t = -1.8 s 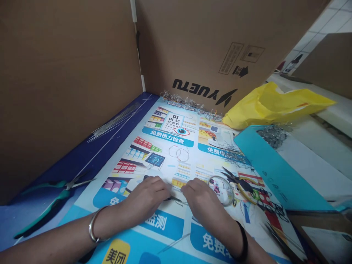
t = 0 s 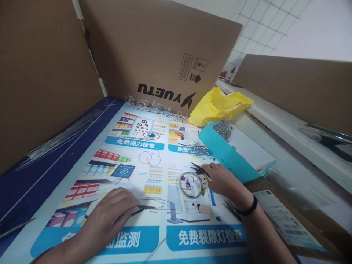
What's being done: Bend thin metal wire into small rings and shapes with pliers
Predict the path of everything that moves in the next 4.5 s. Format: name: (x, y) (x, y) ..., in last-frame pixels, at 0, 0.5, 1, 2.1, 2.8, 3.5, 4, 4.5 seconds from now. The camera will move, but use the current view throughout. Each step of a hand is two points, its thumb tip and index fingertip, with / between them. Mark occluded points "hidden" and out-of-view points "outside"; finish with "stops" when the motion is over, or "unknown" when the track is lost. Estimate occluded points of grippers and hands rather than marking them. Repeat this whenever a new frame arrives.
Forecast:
yellow-handled needle-nose pliers: (203, 173) (205, 172) (204, 171) (204, 167) (204, 162) (205, 161) (206, 163) hidden
roll of clear tape: (191, 185) (191, 185) (194, 185) (196, 183) (195, 176) (196, 169) (196, 167) (200, 168)
left hand: (135, 209)/(141, 205) (167, 198)/(175, 180) (189, 200)/(194, 180) (193, 200)/(202, 181) (193, 189)/(201, 173) (194, 182)/(202, 169) (197, 180)/(202, 167) (192, 174)/(192, 160)
right hand: (212, 181)/(203, 168) (213, 181)/(204, 169) (215, 179)/(206, 168) (211, 176)/(207, 167) (210, 172)/(207, 166) (208, 163)/(208, 164) (209, 163)/(208, 161) unknown

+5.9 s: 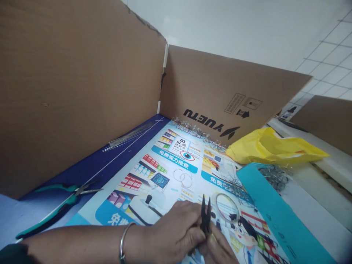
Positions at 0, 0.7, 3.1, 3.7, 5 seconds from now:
left hand: (209, 234)/(214, 228) (179, 159)/(178, 162) (182, 174)/(185, 177) (155, 168)/(155, 171) (165, 177)/(163, 180)

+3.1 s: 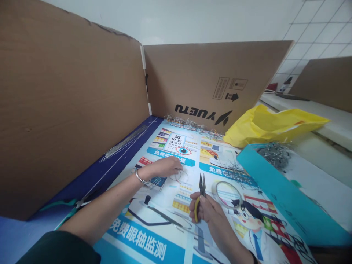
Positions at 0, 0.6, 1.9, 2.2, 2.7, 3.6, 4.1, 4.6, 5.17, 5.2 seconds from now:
yellow-handled needle-nose pliers: (201, 197) (201, 198) (201, 197) (201, 197) (201, 198) (201, 198) (196, 204) (194, 204) stops
short thin metal wire piece: hidden hidden hidden hidden hidden (169, 169) (180, 180) (175, 185) (176, 189) (176, 189)
left hand: (177, 170)/(181, 172) (151, 169)/(151, 172) (161, 176)/(160, 179) (161, 175)/(159, 179) (157, 172)/(157, 176) (165, 167)/(170, 170) (179, 181)/(177, 183) (173, 179)/(168, 179) (174, 182)/(171, 182) (174, 182)/(171, 183)
right hand: (201, 195)/(192, 198) (200, 196)/(192, 197) (198, 196)/(192, 197) (198, 196)/(191, 198) (198, 197)/(192, 197) (196, 201)/(191, 201) (191, 209)/(191, 201) (190, 209)/(194, 197) (192, 204)/(195, 195) (192, 204)/(195, 194)

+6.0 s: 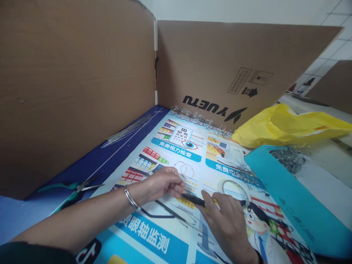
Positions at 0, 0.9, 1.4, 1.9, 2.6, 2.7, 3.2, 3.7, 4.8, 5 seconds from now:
yellow-handled needle-nose pliers: (200, 202) (198, 205) (199, 204) (196, 205) stops
short thin metal wire piece: (183, 190) (181, 188) (181, 186) (179, 195) (177, 196) (177, 196) (177, 196) (176, 195) (176, 193) (177, 191)
left hand: (186, 181)/(179, 180) (189, 182)/(181, 186) (188, 178)/(179, 181) (188, 183)/(181, 185) (188, 186)/(181, 187) (188, 186)/(181, 187) (187, 186)/(181, 186) stops
right hand: (202, 204)/(202, 193) (197, 209)/(197, 201) (198, 206)/(199, 197) (202, 205)/(198, 195) (201, 207)/(196, 196) (202, 207)/(196, 197) (203, 207)/(196, 196) (201, 207)/(196, 196) (197, 206)/(196, 196) (195, 209)/(197, 199)

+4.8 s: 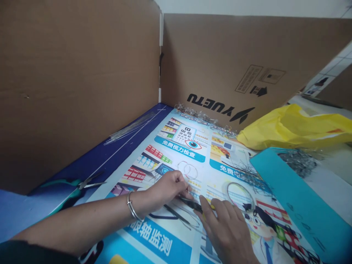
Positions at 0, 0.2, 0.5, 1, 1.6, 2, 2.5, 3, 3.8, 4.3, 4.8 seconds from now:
yellow-handled needle-nose pliers: (198, 208) (199, 208) (199, 209) (198, 207) (203, 204) (201, 203) (201, 204) (201, 204) (201, 205) (209, 203) (221, 211)
short thin metal wire piece: (180, 194) (181, 192) (182, 192) (183, 187) (179, 186) (180, 186) (180, 186) (180, 186) (180, 186) (180, 186) hidden
short thin metal wire piece: hidden hidden hidden hidden hidden hidden hidden hidden hidden (168, 149) (207, 203)
left hand: (191, 184)/(186, 186) (192, 183)/(186, 185) (191, 184)/(190, 189) (187, 181)/(187, 186) (180, 177)/(179, 181) (158, 161)/(156, 166) (157, 156)/(155, 160) (157, 159)/(157, 161) (157, 155)/(161, 158) (163, 150)/(167, 153) (207, 205)/(200, 207)
right hand: (202, 209)/(201, 198) (199, 212)/(201, 201) (198, 214)/(200, 204) (197, 212)/(198, 204) (201, 207)/(201, 198) (199, 209)/(201, 198) (198, 210)/(200, 199) (197, 210)/(199, 199) (197, 210)/(200, 199) (203, 206)/(205, 202) (213, 209)/(208, 202)

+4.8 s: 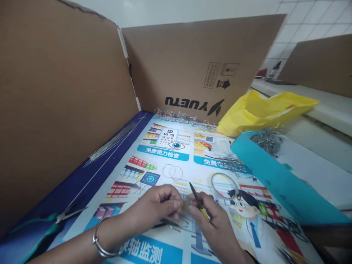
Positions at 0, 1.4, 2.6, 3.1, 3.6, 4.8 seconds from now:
yellow-handled needle-nose pliers: (200, 205) (193, 200) (187, 205) stops
short thin metal wire piece: (183, 201) (170, 192) (169, 199) (169, 199) (168, 194) (167, 192)
left hand: (183, 203)/(179, 207) (169, 179)/(165, 188) (171, 184)/(166, 191) (171, 184)/(166, 192) (170, 181)/(166, 189) (168, 181)/(164, 189)
right hand: (192, 206)/(189, 200) (192, 202)/(192, 193) (199, 205)/(189, 196) (199, 206)/(189, 196) (193, 205)/(188, 196) (191, 207)/(189, 195)

